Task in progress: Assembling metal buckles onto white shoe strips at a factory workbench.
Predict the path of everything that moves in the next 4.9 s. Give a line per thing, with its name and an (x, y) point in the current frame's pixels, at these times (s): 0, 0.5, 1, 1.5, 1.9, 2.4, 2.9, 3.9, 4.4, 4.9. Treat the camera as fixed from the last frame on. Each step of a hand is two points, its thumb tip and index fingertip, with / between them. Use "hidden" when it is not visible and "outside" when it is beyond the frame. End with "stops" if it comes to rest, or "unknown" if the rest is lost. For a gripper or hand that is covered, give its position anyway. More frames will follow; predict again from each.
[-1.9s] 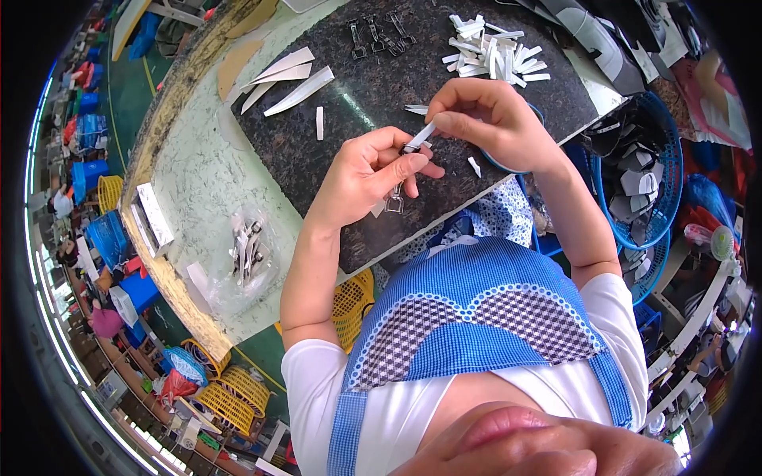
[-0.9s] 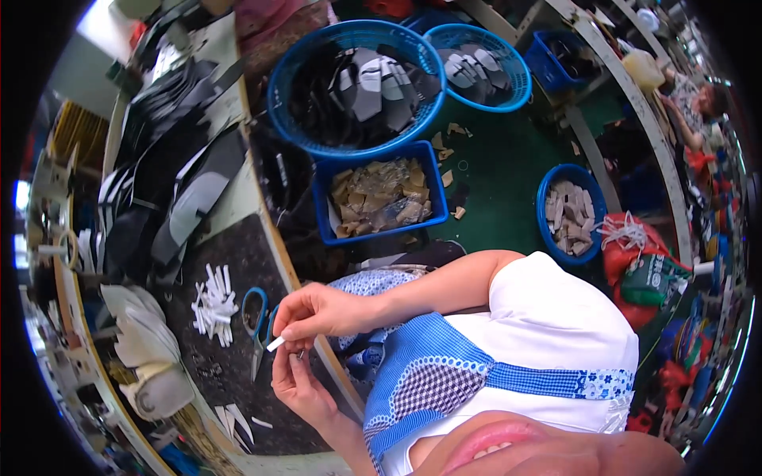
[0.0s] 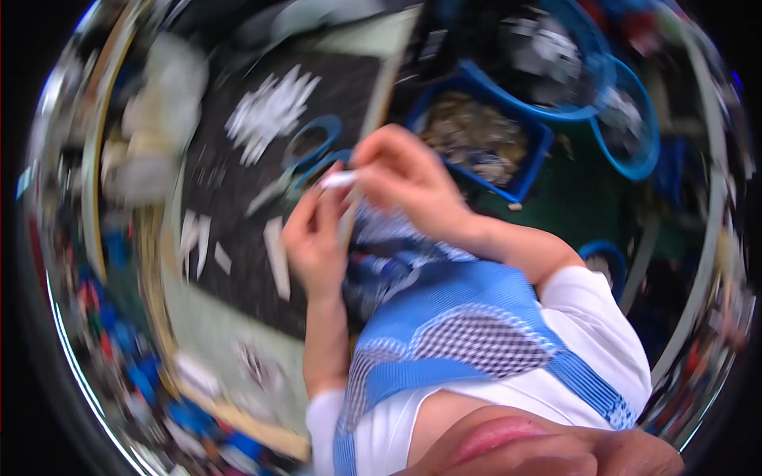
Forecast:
long white tapered shoe strip: (277, 256) (277, 256) (277, 256) (277, 256) (277, 256) (279, 255) (295, 236) (310, 255) (316, 239) (326, 220)
dark metal buckle: hidden (337, 184) (328, 192) (315, 202) (315, 217) (340, 233) (316, 250) (320, 250) (327, 231) (326, 238)
short narrow white strip: (339, 180) (334, 187) (316, 193) (305, 203) (307, 212) (345, 227) (309, 236) (310, 241) hidden hidden
left hand: (330, 191)/(336, 175) (339, 196)/(326, 181) (327, 203)/(317, 191) (317, 211)/(305, 201) (314, 224)/(315, 220) (289, 245)/(268, 239) (300, 240)/(312, 226) (313, 247)/(313, 251) (333, 238)/(336, 232) (338, 222)/(341, 225)
right hand: (363, 172)/(361, 163) (348, 186)/(344, 178) (333, 188)/(330, 183) (321, 200)/(319, 197) (323, 199)/(309, 197) (346, 225)/(344, 220) (309, 225)/(308, 222) (321, 234)/(321, 230) (336, 214)/(330, 204) (344, 227)/(347, 223)

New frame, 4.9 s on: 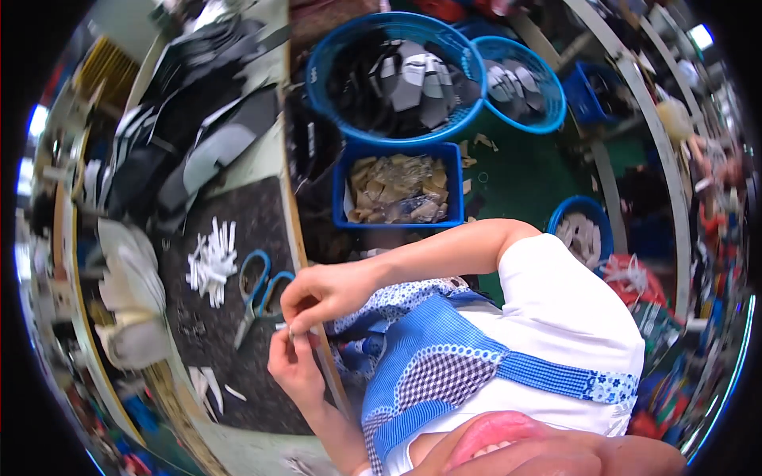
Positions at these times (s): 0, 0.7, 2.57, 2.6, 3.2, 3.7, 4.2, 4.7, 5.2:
long white tapered shoe strip: (287, 330) (297, 334) (248, 403) (249, 403) (257, 390) (264, 346) (287, 315) (283, 333) (252, 361)
dark metal buckle: (295, 343) (298, 351) (255, 382) (256, 381) (254, 366) hidden hidden hidden hidden
short narrow white strip: hidden hidden (256, 388) (257, 388) hidden hidden hidden hidden (273, 340)
left hand: (299, 326)/(304, 327) (302, 354)/(299, 353) (266, 382)/(241, 380) (267, 380)/(241, 380) (286, 369)/(240, 380) (296, 349)/(284, 350) (301, 320)/(303, 315) (301, 333)/(304, 334) (286, 345)/(279, 335)
right hand: (300, 330)/(305, 326) (301, 344)/(305, 333) (273, 380)/(262, 387) (273, 380)/(262, 387) (274, 369)/(249, 363) (289, 357)/(284, 351) (304, 318)/(303, 318) (299, 329)/(300, 329) (273, 333)/(266, 330)

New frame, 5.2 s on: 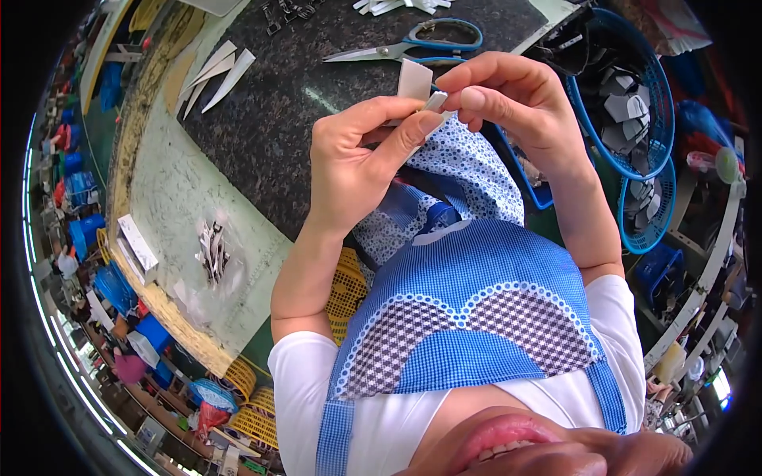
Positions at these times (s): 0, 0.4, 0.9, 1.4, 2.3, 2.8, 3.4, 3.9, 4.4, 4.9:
long white tapered shoe strip: (412, 90) (400, 95) (418, 80) (376, 112) (390, 121) (355, 142) (260, 187) (218, 251) stops
long white tapered shoe strip: (231, 80) (231, 80) (231, 80) (231, 80) (231, 80) (231, 80) (231, 81) (231, 82) (320, 140) hidden
dark metal buckle: hidden (410, 133) (422, 106) hidden hidden (347, 145) hidden hidden (214, 230) (214, 230)
dark metal buckle: (270, 18) (270, 18) (270, 18) hidden hidden hidden hidden hidden (307, 4) (347, 89)
short narrow white strip: (435, 102) (429, 125) (427, 91) hidden hidden hidden hidden hidden hidden hidden
left hand: (436, 123)/(432, 106) (403, 107)/(406, 72) (418, 102)/(424, 88) (401, 122)/(402, 120) (374, 140)/(386, 148) (337, 164)/(343, 133) (245, 227)/(238, 224) (219, 185)/(201, 174) (319, 150)/(313, 134) (326, 108)/(332, 109)
right hand: (472, 100)/(446, 86) (444, 111)/(433, 99) (437, 85)/(434, 76) (422, 117)/(419, 115) (409, 128)/(402, 114) (362, 120)/(355, 111) (257, 198)/(260, 200) (255, 60)/(253, 48) (316, 14)/(312, 3) (357, 97)/(335, 84)

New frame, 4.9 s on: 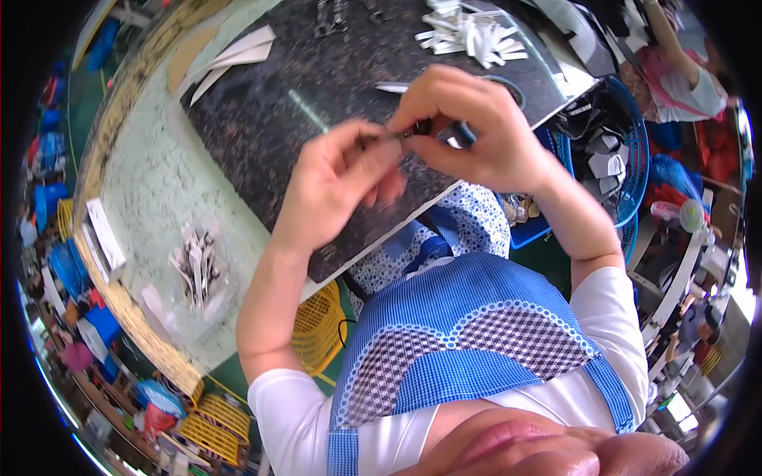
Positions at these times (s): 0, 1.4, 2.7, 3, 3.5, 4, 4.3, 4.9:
long white tapered shoe strip: hidden (335, 170) (335, 170) (335, 170) (335, 170) (335, 170) (347, 166) (435, 156)
dark metal buckle: (411, 131) (435, 182) (352, 169) (384, 127) (407, 167) (434, 189) (431, 191) (444, 209)
short narrow white strip: hidden hidden (461, 30) (413, 143) (409, 155) (435, 183) (438, 200) (444, 215)
left hand: (383, 144)/(382, 144) (412, 208)/(400, 188) (360, 175)/(366, 156) (389, 143)/(392, 126) (412, 173)/(406, 161) (410, 186)/(400, 163) (355, 165)/(342, 151) (427, 174)/(417, 147)
right hand: (419, 141)/(404, 123) (451, 184)/(436, 162) (468, 37)/(466, 27) (433, 141)/(416, 118) (434, 143)/(410, 145) (446, 181)/(439, 174) (452, 198)/(450, 192) (461, 214)/(458, 207)

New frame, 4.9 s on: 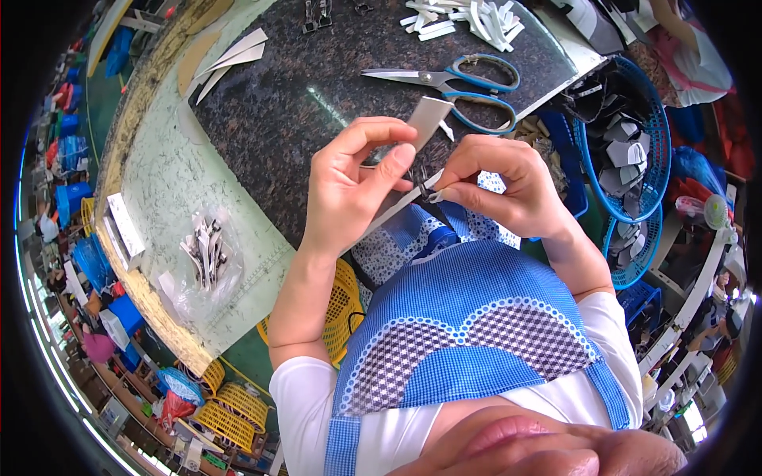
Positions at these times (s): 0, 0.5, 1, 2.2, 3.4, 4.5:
long white tapered shoe strip: (417, 133) (355, 86) (296, 75) (487, 130) (469, 161) (435, 151)
dark metal buckle: (421, 186) (435, 186) hidden hidden hidden (460, 149)
short narrow white strip: (436, 196) (444, 187) hidden (486, 135) hidden (478, 142)
left hand: (415, 154)/(405, 127) (354, 86)/(352, 71) (288, 75)/(292, 61) (484, 143)/(492, 135) (458, 167)/(462, 157) (437, 167)/(430, 144)
right hand: (453, 195)/(450, 187) (467, 190)/(464, 184) (463, 200)/(459, 192) (498, 136)/(499, 127) (485, 154)/(484, 148) (485, 133)/(477, 130)

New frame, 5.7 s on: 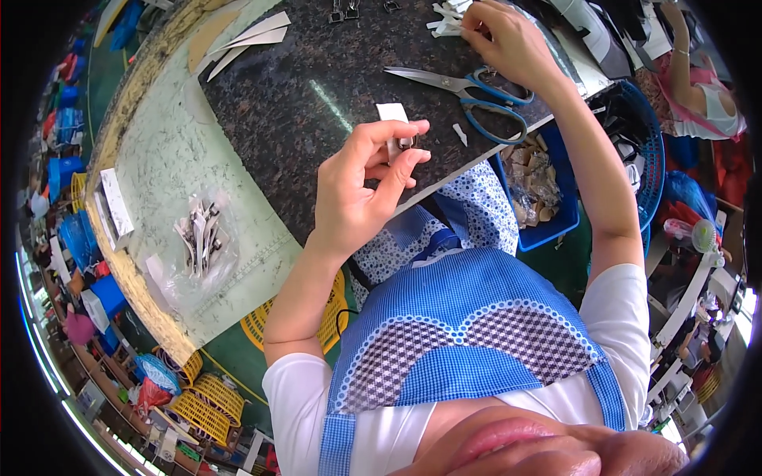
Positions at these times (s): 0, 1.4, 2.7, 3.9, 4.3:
long white tapered shoe strip: (394, 129) (454, 115) (510, 154) (472, 151) (466, 153)
dark metal buckle: (406, 143) hidden (520, 176) hidden hidden
short narrow white strip: hidden hidden (516, 169) (479, 158) hidden
left hand: (418, 154)/(409, 129) (454, 146)/(455, 76) (510, 176)/(510, 167) (475, 166)/(477, 160) (463, 165)/(464, 156)
right hand: (474, 33)/(483, 32) (473, 146)/(477, 125) (551, 197)/(542, 173) (488, 164)/(492, 153) (482, 149)/(472, 153)

